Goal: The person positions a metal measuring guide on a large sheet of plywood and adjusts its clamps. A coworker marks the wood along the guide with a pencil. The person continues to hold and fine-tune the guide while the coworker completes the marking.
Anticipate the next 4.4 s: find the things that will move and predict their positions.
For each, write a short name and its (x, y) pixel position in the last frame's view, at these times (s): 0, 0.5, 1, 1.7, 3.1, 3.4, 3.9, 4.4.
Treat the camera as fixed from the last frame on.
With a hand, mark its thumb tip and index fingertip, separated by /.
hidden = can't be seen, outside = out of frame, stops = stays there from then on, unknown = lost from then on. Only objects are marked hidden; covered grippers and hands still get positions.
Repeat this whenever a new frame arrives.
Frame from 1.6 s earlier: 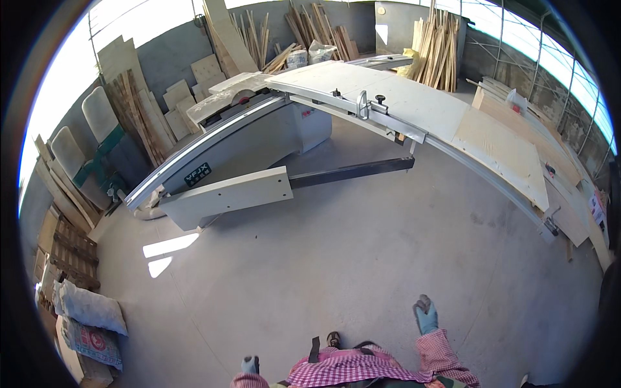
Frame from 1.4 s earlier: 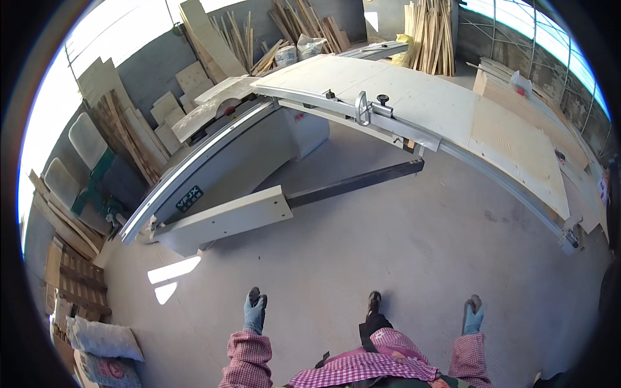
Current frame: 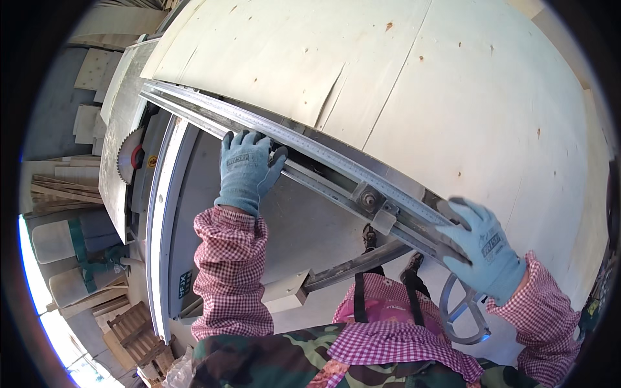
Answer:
black open-ended wrench: hidden hidden hidden (210, 197) (447, 330) (471, 348) (390, 318) (384, 299)
left hand: (279, 157)/(267, 144) (280, 156)/(273, 146) (272, 159)/(267, 139) (244, 182)/(258, 153) (432, 342)/(445, 329) (414, 334)/(420, 322) (324, 319)/(325, 284) (255, 368)/(247, 342)
right hand: (439, 257)/(434, 227) (331, 170)/(329, 164) (326, 169)/(313, 161) (536, 204)/(510, 123) (442, 343)/(446, 322) (478, 361)/(480, 345) (390, 363)/(381, 350) (364, 311)/(357, 300)

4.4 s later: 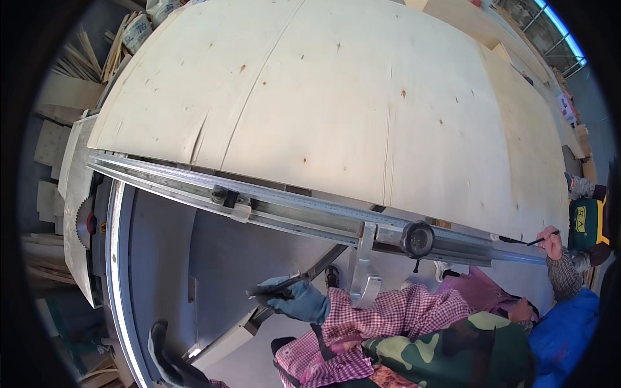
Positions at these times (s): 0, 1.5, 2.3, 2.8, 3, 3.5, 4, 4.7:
black open-ended wrench: (277, 287) (240, 248) (291, 240) (278, 197) (272, 182) (272, 181) (301, 180) (211, 184)
left hand: (166, 350)/(160, 329) (227, 220)/(236, 186) (233, 221)/(238, 185) (232, 220)/(237, 181) (221, 220)/(223, 177) (224, 222)/(221, 178) (222, 220)/(230, 173) (215, 225)/(221, 186)
right hand: (262, 302)/(248, 290) (236, 250)/(228, 237) (288, 225)/(319, 199) (298, 181)/(307, 169) (284, 161)/(293, 153) (267, 151)/(280, 155) (336, 130)/(316, 135) (197, 170)/(206, 181)

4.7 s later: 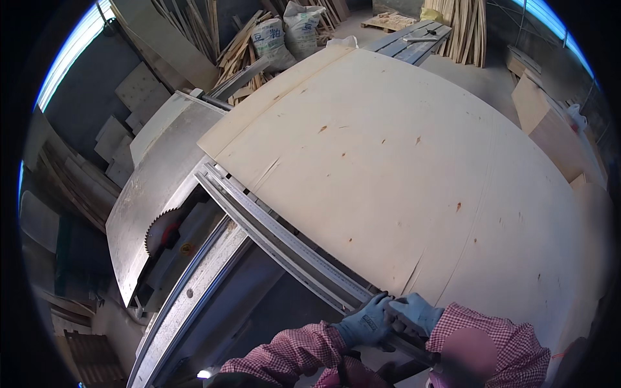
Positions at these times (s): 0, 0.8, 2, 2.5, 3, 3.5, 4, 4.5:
black open-ended wrench: (406, 320) (490, 372) (470, 321) (422, 384) (428, 373) (479, 386) (489, 382) (493, 376)
long aluminium measuring guide: (408, 332) (408, 332) (408, 332) (408, 332) (408, 332) (416, 353) (408, 351) (408, 349)
left hand: (384, 350)/(401, 315) (370, 330)/(394, 294) (393, 357)/(413, 327) (394, 353)/(415, 326) (413, 354)/(434, 333) stops
right hand: (394, 299)/(396, 311) (478, 368)/(492, 363) (479, 291)/(485, 280) outside outside/(443, 377) outside/(465, 383) (477, 380)/(480, 375) (479, 376)/(480, 371)

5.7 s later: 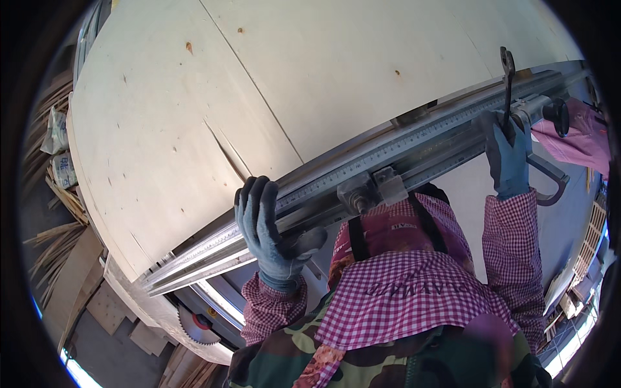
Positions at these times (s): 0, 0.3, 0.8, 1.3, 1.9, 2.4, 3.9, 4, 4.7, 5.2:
black open-ended wrench: (507, 105) (514, 112) (538, 195) (486, 190) (479, 172) (480, 171) (511, 141) stops
left hand: (326, 227)/(273, 183) (319, 220)/(297, 182) (304, 215)/(297, 180) (313, 214)/(305, 187) (339, 213)/(323, 177) (350, 211)/(334, 167) (350, 215)/(339, 169) stops
right hand: (487, 123)/(483, 114) (491, 125)/(489, 115) (515, 178)/(498, 173) (463, 186)/(454, 178) (458, 174)/(441, 167) (458, 179)/(445, 170) (484, 139)/(479, 161) stops

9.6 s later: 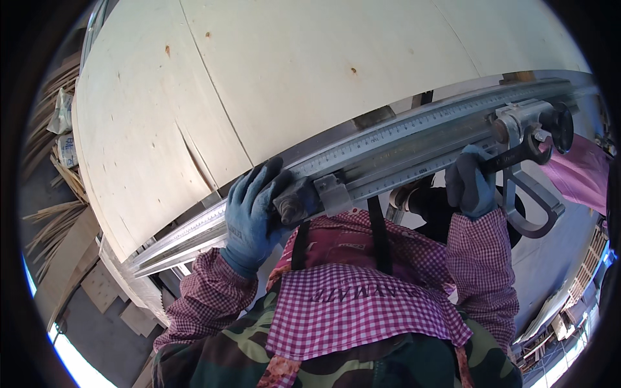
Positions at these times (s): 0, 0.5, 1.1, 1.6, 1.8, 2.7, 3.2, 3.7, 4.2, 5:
black open-ended wrench: (498, 163) (499, 172) (489, 170) (488, 182) (487, 180) (483, 165) (481, 162) (481, 159) (482, 157) (483, 153)
left hand: (294, 217)/(282, 171) (301, 217)/(290, 173) (302, 219)/(296, 166) (301, 217)/(297, 175) (300, 217)/(299, 172) (304, 211)/(297, 162) (302, 210)/(295, 162) (304, 212)/(298, 161) (313, 216)/(302, 157) (302, 212)/(298, 165)
right hand: (467, 154)/(454, 161) (479, 166)/(476, 167) (454, 168)/(448, 164) (452, 181)/(445, 187) (450, 175)/(447, 188) (453, 168)/(449, 160) (446, 171)/(436, 157) (446, 172)/(435, 156) (454, 156)/(444, 160) (446, 160)/(433, 151)

